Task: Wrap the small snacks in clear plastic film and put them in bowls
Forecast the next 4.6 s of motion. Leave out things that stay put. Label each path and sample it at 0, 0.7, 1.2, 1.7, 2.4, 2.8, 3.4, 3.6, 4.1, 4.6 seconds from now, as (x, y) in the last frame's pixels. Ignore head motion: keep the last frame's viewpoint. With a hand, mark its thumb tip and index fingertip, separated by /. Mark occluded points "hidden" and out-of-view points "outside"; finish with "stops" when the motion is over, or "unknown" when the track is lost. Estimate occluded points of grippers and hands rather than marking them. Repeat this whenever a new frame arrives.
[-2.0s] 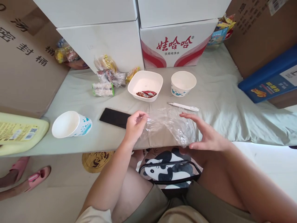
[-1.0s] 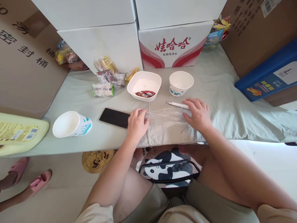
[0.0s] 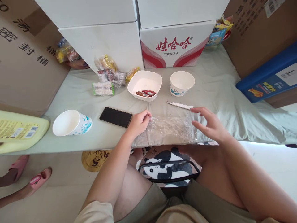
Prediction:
clear plastic film: (169, 128) (167, 127) (167, 120) (165, 123) (166, 127) (169, 127) (171, 125) (169, 125) (172, 123) (174, 120)
left hand: (149, 117)/(151, 119) (148, 110)/(149, 108) (156, 111)/(153, 112) (151, 109)/(148, 110) (155, 112)/(152, 112) (167, 120)/(165, 120) (157, 114)/(159, 117) (157, 111)/(158, 121) (167, 121)/(164, 114) (169, 115)/(165, 114)
right hand: (191, 122)/(189, 111) (176, 129)/(172, 126) (172, 125)/(178, 128) (171, 141)/(165, 122) (171, 131)/(168, 125) (173, 120)/(174, 118) (187, 112)/(186, 111) (186, 108)/(182, 103) (181, 116)/(182, 105) (183, 115)/(182, 116)

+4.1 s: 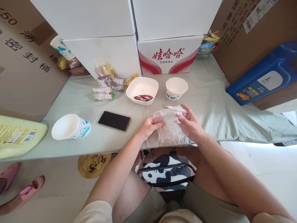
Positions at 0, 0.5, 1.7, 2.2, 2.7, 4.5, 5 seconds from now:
clear plastic film: (168, 125) (170, 122) (173, 112) (166, 94) hidden hidden hidden
clear plastic film: (118, 84) (118, 84) (118, 84) (118, 84) (118, 84) (118, 84) (119, 98)
dark brown snack packets: (118, 84) (118, 84) (118, 84) (118, 84) (118, 84) (118, 84) (119, 98)
left hand: (163, 123)/(160, 118) (165, 118)/(162, 117) (175, 111)/(173, 112) (162, 97)/(160, 99) (182, 95)/(180, 96) (118, 98)/(118, 96) (120, 96)/(119, 92)
right hand: (176, 119)/(177, 108) (178, 118)/(177, 119) (174, 113)/(176, 107) (170, 112)/(168, 113) (170, 115)/(166, 117) (165, 119)/(161, 121) (165, 120)/(161, 121)

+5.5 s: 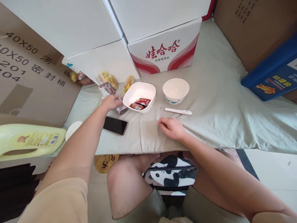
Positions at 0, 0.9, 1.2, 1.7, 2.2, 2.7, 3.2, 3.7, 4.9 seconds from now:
clear plastic film: (129, 111) (157, 136) (169, 133) (171, 135) (172, 135) (171, 135) (172, 135) (172, 135) (155, 123)
dark brown snack packets: (128, 111) (156, 135) (168, 132) (170, 135) (170, 135) (170, 135) (171, 135) (171, 135) (155, 122)
right hand: (161, 125)/(158, 126) (167, 136)/(164, 135) (173, 151)/(169, 150) outside outside outside outside (166, 222)/(162, 219) (177, 117)/(175, 108)

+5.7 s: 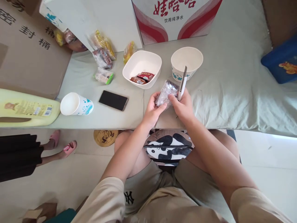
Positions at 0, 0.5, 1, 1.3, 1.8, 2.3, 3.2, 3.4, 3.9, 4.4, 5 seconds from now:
clear plastic film: (167, 94) (162, 95) (160, 91) (140, 85) (159, 94) (168, 104) (166, 99) (167, 100) (161, 100) (163, 107) (166, 109)
dark brown snack packets: (167, 93) (160, 94) (159, 90) (138, 84) (157, 93) (168, 101) (174, 98) (171, 100) (167, 99) stops
white utility knife: (183, 84) (180, 85) (167, 94) (167, 97) (180, 92) (185, 90) stops
left hand: (166, 103)/(161, 93) (165, 99)/(159, 92) (166, 96)/(158, 90) (145, 89)/(137, 82) (162, 97)/(150, 85) (167, 105)/(161, 93) (148, 94)/(146, 91) (155, 101)/(154, 99) (137, 100)/(139, 106) (152, 102)/(153, 99) (148, 90)/(146, 97)
right hand: (169, 93)/(174, 92) (182, 86)/(174, 93) (170, 97)/(172, 106) (171, 97)/(174, 106) (177, 94)/(174, 90) (181, 89)/(174, 93) (202, 89)/(202, 81) (183, 93)/(188, 82) (186, 103)/(184, 110) (186, 94)/(182, 92) (161, 113)/(153, 113)

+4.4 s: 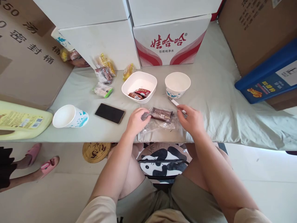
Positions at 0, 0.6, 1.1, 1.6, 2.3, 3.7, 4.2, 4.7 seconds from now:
clear plastic film: (159, 121) (162, 123) (153, 126) (155, 125) (172, 129) (153, 129) (158, 126) (161, 120)
dark brown snack packets: (161, 115) (162, 115) (159, 120) (178, 114) (221, 101) (135, 87) stops
left hand: (149, 116)/(150, 113) (146, 106)/(144, 111) (144, 106)/(141, 111) (142, 108)/(140, 112) (162, 109)/(162, 115) (150, 110)/(155, 115) (152, 109)/(152, 112) (141, 107)/(142, 106)
right hand: (180, 110)/(176, 108) (157, 127)/(150, 127) (163, 123)/(157, 111) (173, 114)/(170, 109) (230, 96)/(220, 98) (134, 91)/(123, 89) (167, 119)/(167, 109) (165, 146)/(160, 133)

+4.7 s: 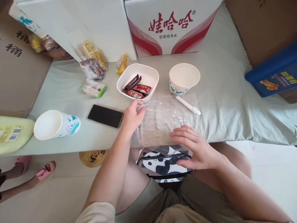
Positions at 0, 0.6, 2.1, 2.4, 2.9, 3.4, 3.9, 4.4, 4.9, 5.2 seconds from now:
clear plastic film: (166, 121) (172, 120) (163, 119) (164, 121) (164, 120) (162, 119) (161, 121) (164, 116) (163, 119) (164, 128)
left hand: (143, 107)/(143, 106) (144, 110)/(143, 105) (143, 120)/(138, 113) (144, 122)/(142, 114) (139, 121)/(135, 113) (137, 117)/(129, 108) (132, 110)/(123, 105) (140, 119)/(135, 107) (138, 120)/(139, 112) (141, 120)/(143, 111)
right hand: (176, 153)/(170, 139) (208, 124)/(207, 126) (184, 122)/(187, 125) unknown

